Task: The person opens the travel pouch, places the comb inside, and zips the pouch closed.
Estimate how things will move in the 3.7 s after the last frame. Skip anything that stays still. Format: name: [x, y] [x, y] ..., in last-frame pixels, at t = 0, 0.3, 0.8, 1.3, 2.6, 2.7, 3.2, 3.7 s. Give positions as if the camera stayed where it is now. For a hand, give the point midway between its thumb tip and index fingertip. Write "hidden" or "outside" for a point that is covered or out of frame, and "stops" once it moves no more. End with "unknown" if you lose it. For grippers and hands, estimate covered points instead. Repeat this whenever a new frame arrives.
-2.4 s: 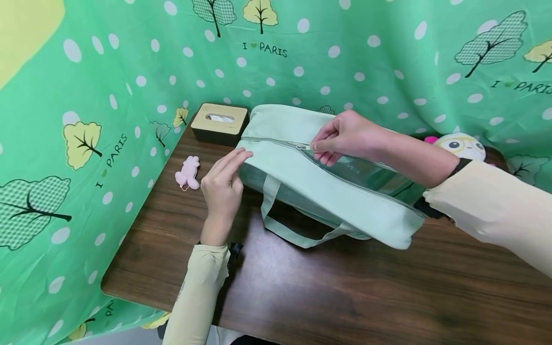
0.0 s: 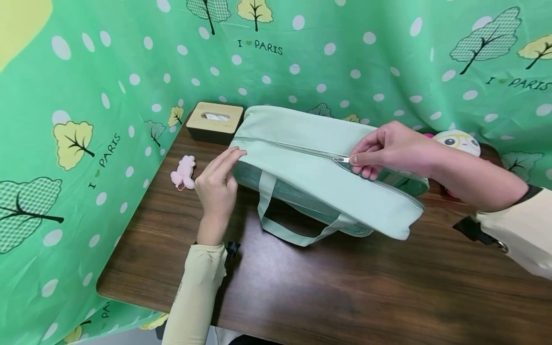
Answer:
right hand: [358, 162] [365, 165] [385, 173] [404, 181] [443, 195] [444, 197] [457, 205] [460, 209]

